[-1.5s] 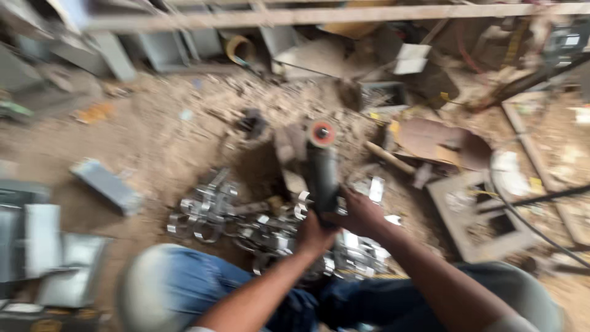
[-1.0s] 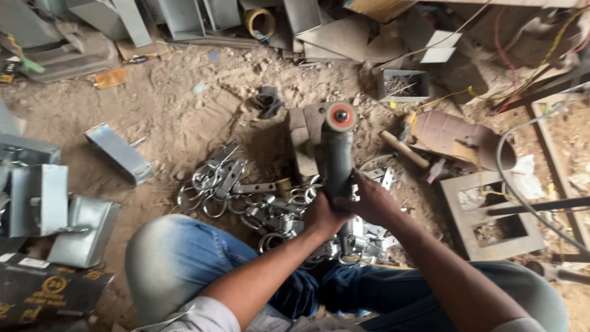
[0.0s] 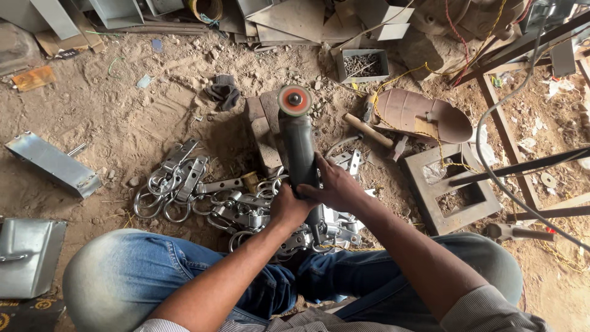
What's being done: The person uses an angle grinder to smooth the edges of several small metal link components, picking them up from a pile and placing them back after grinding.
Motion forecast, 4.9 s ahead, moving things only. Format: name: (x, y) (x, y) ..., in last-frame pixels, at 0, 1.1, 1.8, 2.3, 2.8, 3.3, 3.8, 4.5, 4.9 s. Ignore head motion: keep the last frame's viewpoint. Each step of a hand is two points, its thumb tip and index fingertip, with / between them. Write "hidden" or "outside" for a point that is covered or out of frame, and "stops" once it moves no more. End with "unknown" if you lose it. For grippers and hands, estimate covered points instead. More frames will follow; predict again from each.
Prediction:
dark grey angle grinder: (301, 152) (300, 154) (299, 153) (301, 152) (299, 151) (300, 152) (305, 157) (340, 149) (321, 144)
left hand: (322, 198)/(301, 190) (325, 196)/(310, 193) (324, 194)/(304, 187) (327, 194)/(306, 186) (325, 195)/(304, 187) (326, 195)/(302, 183) (328, 205)/(306, 187) (344, 217)/(332, 186) (337, 216)/(332, 186)
right hand: (299, 192)/(319, 152) (330, 162)/(345, 167) (311, 174)/(319, 157) (316, 174)/(327, 169) (314, 175)/(321, 165) (310, 170)/(319, 162) (311, 164)/(319, 165) (335, 154)/(335, 141) (339, 157)/(335, 130)

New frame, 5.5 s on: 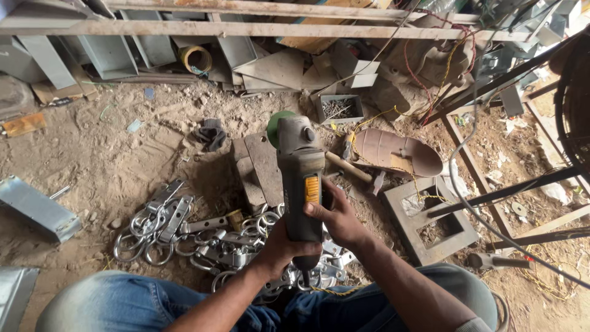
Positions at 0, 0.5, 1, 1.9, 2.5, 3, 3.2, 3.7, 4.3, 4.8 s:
dark grey angle grinder: (301, 184) (301, 186) (311, 192) (312, 191) (312, 193) (305, 192) (297, 185) (287, 184) stops
left hand: (319, 250)/(316, 224) (321, 251)/(319, 228) (331, 253)/(327, 224) (331, 252)/(326, 225) (328, 251)/(326, 226) (322, 246)/(320, 226) (312, 241)/(310, 220) (303, 239)/(301, 220) stops
right hand: (307, 207)/(303, 178) (310, 208)/(311, 181) (319, 212)/(317, 181) (318, 213)/(317, 182) (317, 214)/(319, 184) (311, 209)/(313, 183) (302, 206)/(299, 178) (294, 202)/(290, 175) (293, 199)/(294, 175) (308, 181)/(289, 179)

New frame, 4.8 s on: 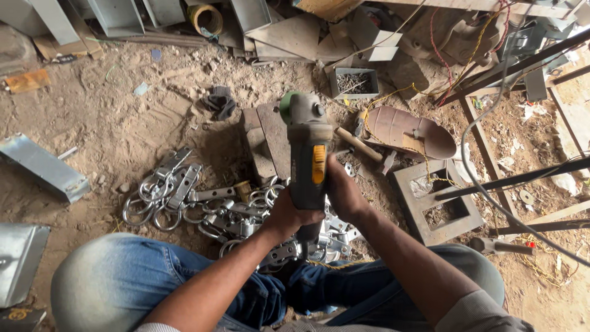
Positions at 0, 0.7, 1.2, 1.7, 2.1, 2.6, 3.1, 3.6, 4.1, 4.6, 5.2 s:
dark grey angle grinder: (309, 161) (333, 161) (382, 150) (394, 151) (393, 154) (391, 156) (388, 154) (376, 154) (359, 167) stops
shiny metal link with ring: hidden hidden hidden hidden (260, 148) (263, 143) (273, 156) (291, 141) stops
left hand: (322, 217)/(318, 196) (329, 229)/(318, 193) (228, 212)/(243, 202) (240, 211)/(241, 198) (259, 168)/(253, 165) (264, 155)/(258, 145) (268, 167)/(269, 158) (295, 152)/(285, 138) (295, 154)/(285, 146) stops
right hand: (331, 158)/(310, 155) (319, 165)/(332, 156) (369, 153)/(380, 136) (378, 155)/(390, 139) (379, 156)/(390, 140) (377, 159)/(388, 142) (374, 157)/(385, 140) (364, 160)/(372, 144) (349, 169)/(354, 151) (348, 174)/(349, 153) (350, 175)/(350, 154)

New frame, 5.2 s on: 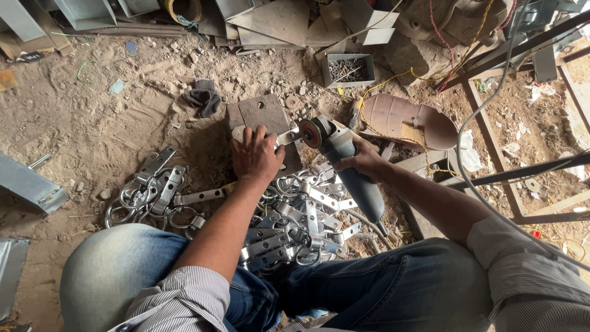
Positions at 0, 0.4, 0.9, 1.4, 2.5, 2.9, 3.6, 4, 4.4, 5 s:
right hand: (337, 169)/(338, 147) (338, 168)/(337, 147) (336, 166)/(336, 146) (333, 164)/(338, 147) (331, 161)/(337, 146) (333, 163)/(336, 145) (331, 158)/(337, 143) (332, 158)/(341, 144) (331, 158)/(337, 145) (335, 167)/(336, 144)

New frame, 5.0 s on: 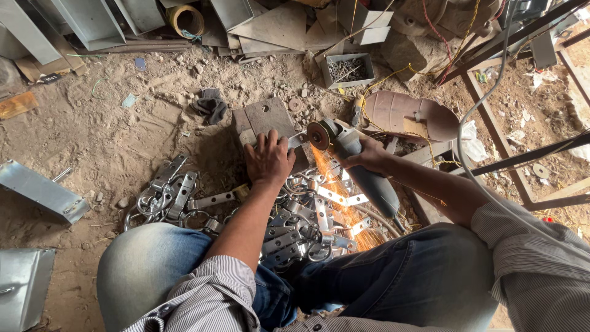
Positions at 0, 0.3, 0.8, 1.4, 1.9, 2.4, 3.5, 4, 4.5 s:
left hand: (293, 152)/(281, 144) (292, 152)/(282, 144) (292, 151)/(281, 144) (293, 151)/(281, 143) (292, 153)/(282, 143) (292, 151)/(281, 143) (285, 150)/(277, 148) (286, 144)/(279, 156) (287, 145)/(281, 155)

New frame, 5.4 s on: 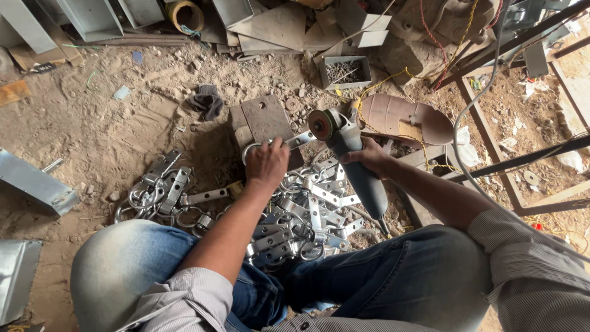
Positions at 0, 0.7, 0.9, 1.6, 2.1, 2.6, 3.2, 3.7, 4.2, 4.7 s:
dark grey angle grinder: (353, 157) (353, 167) (352, 166) (352, 168) (353, 169) (353, 167) (350, 160) (354, 166) (352, 160) (351, 158)
left hand: (285, 150)/(279, 156) (287, 156)/(282, 142) (288, 157)/(281, 142) (288, 158)/(282, 148) stops

